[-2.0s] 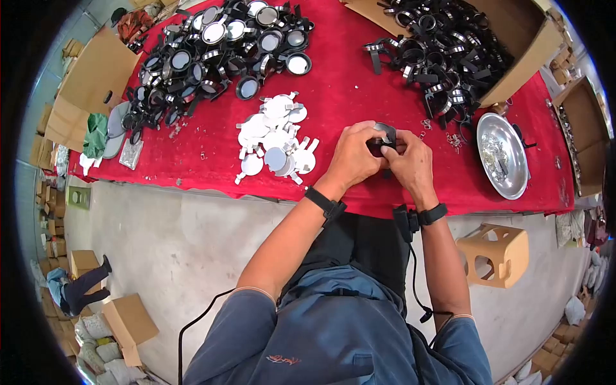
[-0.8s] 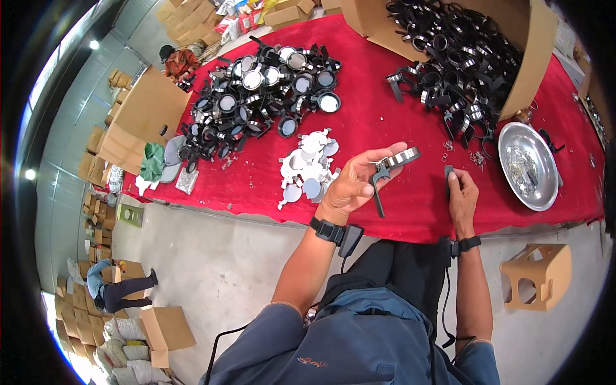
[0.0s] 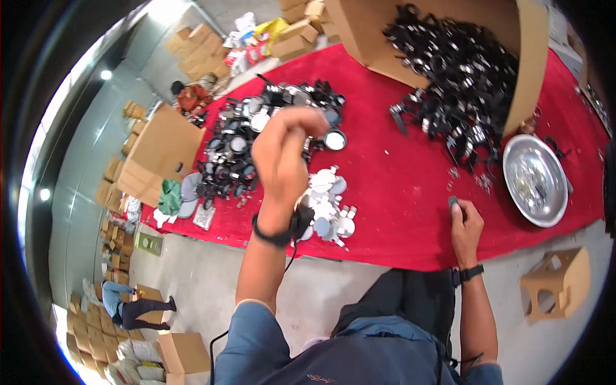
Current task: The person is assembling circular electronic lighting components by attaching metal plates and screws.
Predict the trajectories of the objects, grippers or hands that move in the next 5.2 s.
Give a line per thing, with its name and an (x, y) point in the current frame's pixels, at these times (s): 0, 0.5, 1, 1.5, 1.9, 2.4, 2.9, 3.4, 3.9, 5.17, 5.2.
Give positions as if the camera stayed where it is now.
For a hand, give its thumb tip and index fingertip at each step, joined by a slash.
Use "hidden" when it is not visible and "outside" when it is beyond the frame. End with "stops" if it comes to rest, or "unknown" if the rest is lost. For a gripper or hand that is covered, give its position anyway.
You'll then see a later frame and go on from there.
black and chrome ring with handle: (398, 110) (398, 110) (359, 112) (342, 114) (341, 111) (420, 148) (455, 152) (439, 144) (439, 144) (402, 161) (399, 159)
round metal plate with tab: (322, 227) (322, 227) (322, 227) (322, 227) (322, 227) (322, 227) (350, 150) (337, 149) (381, 156) (401, 157) (398, 156)
curved black plastic lever tool: (453, 204) (423, 172) (433, 181) (399, 203) (429, 173) (515, 290) stops
left hand: (304, 127)/(316, 120) outside/(421, 361) (405, 86)/(414, 75) (343, 121)/(338, 113) (338, 122)/(334, 113) (427, 166)/(420, 155) (353, 153)/(349, 135) (346, 153)/(341, 147) (371, 159)/(375, 146) (401, 168)/(394, 150) (399, 167)/(391, 149)
right hand: (456, 206)/(456, 203) (424, 172)/(424, 169) (433, 186)/(435, 179) (396, 207)/(404, 193) (426, 173)/(431, 161) (411, 194)/(425, 179) (451, 175)/(459, 171) (434, 167)/(442, 155) (394, 167)/(394, 156) (414, 167)/(413, 163) (412, 166)/(411, 162)

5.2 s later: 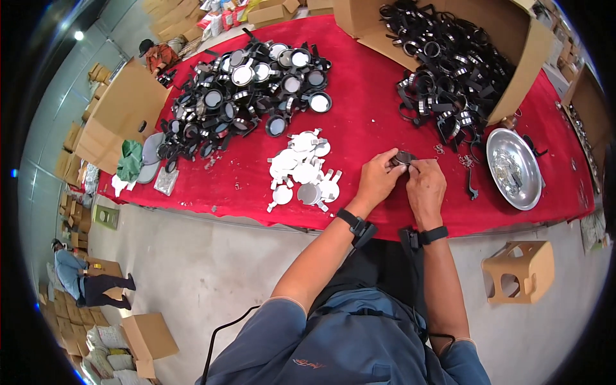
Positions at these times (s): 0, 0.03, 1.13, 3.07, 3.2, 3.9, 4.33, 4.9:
black and chrome ring with handle: (402, 161) (399, 160) (476, 253) (472, 253) (471, 253) (472, 252) (477, 255) (472, 250)
round metal plate with tab: (402, 157) (399, 156) (476, 250) stops
left hand: (402, 168)/(395, 150) (399, 167)/(392, 149) (471, 257)/(476, 246) (463, 267)/(474, 240) (460, 279)/(473, 248) (460, 280)/(474, 250) (466, 278)/(479, 254) (462, 275)/(477, 248)
right hand: (415, 168)/(414, 163) (413, 166)/(412, 163) (480, 260)/(481, 257) (477, 252)/(475, 246) (476, 252)/(474, 247) (491, 267)/(491, 265) (492, 272)/(492, 268) (508, 275)/(512, 268)

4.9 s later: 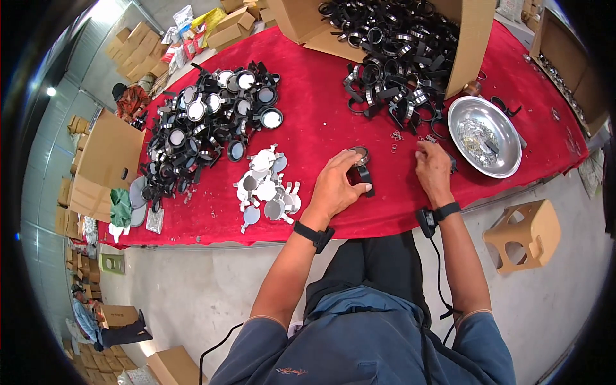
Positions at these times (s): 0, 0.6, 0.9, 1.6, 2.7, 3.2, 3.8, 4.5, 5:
left hand: (365, 187)/(359, 154) (369, 186)/(363, 156) (366, 183)/(360, 159) (359, 168)/(361, 150) (355, 162)/(358, 149) (354, 161)/(358, 149) (353, 160)/(356, 149) (352, 160)/(356, 150) (355, 164)/(362, 154)
right hand: (419, 153)/(418, 144) (400, 149)/(400, 148) (397, 165)/(392, 159) (374, 160)/(369, 154) (370, 161)/(367, 153) (370, 165)/(364, 156) (376, 171)/(370, 163) (472, 142)/(472, 140) (469, 138)/(471, 140)

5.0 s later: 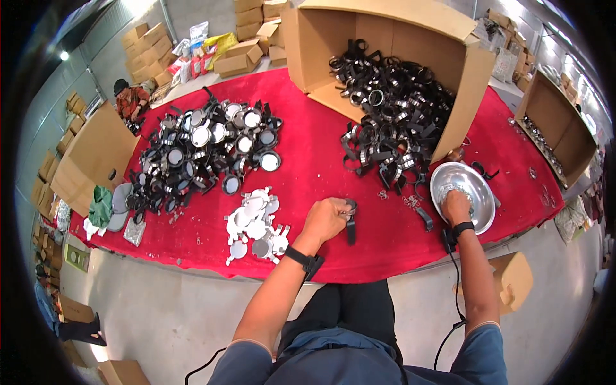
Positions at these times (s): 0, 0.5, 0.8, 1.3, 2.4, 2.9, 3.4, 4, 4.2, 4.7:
thin metal pin: hidden hidden hidden (381, 226) (346, 212) (345, 212) (345, 213) hidden hidden hidden
right hand: (447, 197)/(448, 200) (445, 198)/(448, 199) (431, 195)/(434, 194) (387, 223)/(388, 221) (354, 212)/(348, 210) (350, 211)/(346, 208) (351, 213)/(347, 212) (355, 220)/(350, 210) (353, 221)/(348, 212) (358, 222)/(353, 211)

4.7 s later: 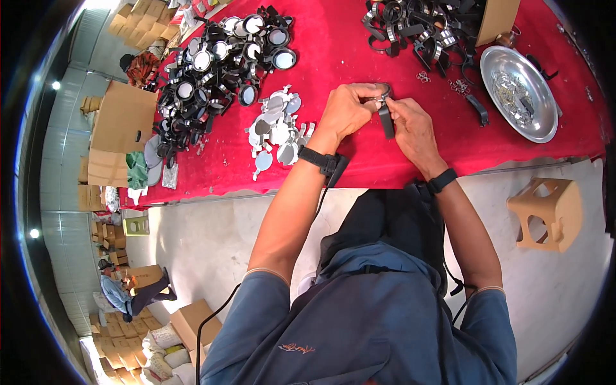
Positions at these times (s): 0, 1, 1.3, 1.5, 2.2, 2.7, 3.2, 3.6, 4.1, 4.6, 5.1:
curved black plastic lever tool: (478, 109) (425, 102) (409, 101) (398, 102) (395, 105) (410, 103) (443, 100) (464, 101) stops
left hand: (376, 103)/(381, 91) (396, 123)/(383, 94) (400, 119)/(386, 92) (401, 119)/(387, 92) (390, 111)/(389, 93) (390, 123)/(381, 90) (388, 125)/(384, 86) (377, 111)/(385, 93) (379, 112)/(385, 97) (387, 112)/(388, 98) (385, 112)/(388, 97)
right hand: (397, 113)/(390, 100) (472, 102)/(472, 100) (419, 104)/(416, 99) (407, 99)/(405, 95) (395, 106)/(400, 100) (419, 103)/(415, 97) (444, 104)/(443, 87) (394, 104)/(392, 110) (389, 105)/(390, 115) (396, 107)/(396, 111) (398, 115)/(394, 109)

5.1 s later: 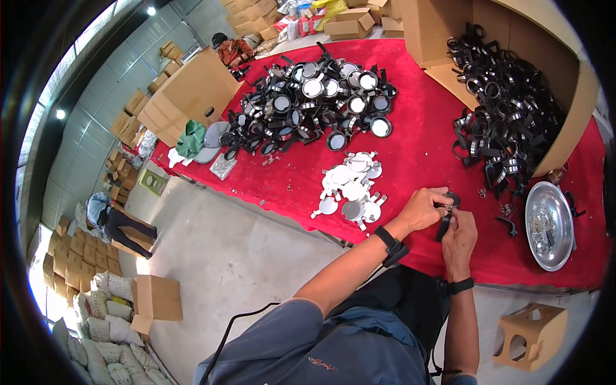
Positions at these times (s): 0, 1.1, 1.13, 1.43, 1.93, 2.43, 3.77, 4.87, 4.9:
black and chrome ring with handle: (450, 201) (455, 204) (456, 203) (455, 202) (454, 204) (454, 205) (370, 124) hidden hidden
round metal plate with tab: (451, 198) (456, 200) (456, 199) (456, 199) (454, 200) (455, 201) (369, 120) hidden hidden
curved black plastic lever tool: (506, 224) (499, 216) (496, 216) (466, 208) (460, 214) (461, 218) (469, 225) stops
left hand: (445, 211)/(451, 200) (450, 231)/(456, 201) (450, 231)/(456, 201) (454, 229)/(456, 200) (455, 219)/(458, 199) (456, 219)/(458, 201) (373, 153)/(373, 120) (367, 220)/(360, 185) (367, 218)/(360, 184)
right hand: (455, 218)/(454, 212) (502, 222)/(502, 217) (499, 221)/(499, 216) (470, 215)/(470, 209) (456, 215)/(464, 210) (461, 220)/(465, 212) (470, 224)/(470, 217) stops

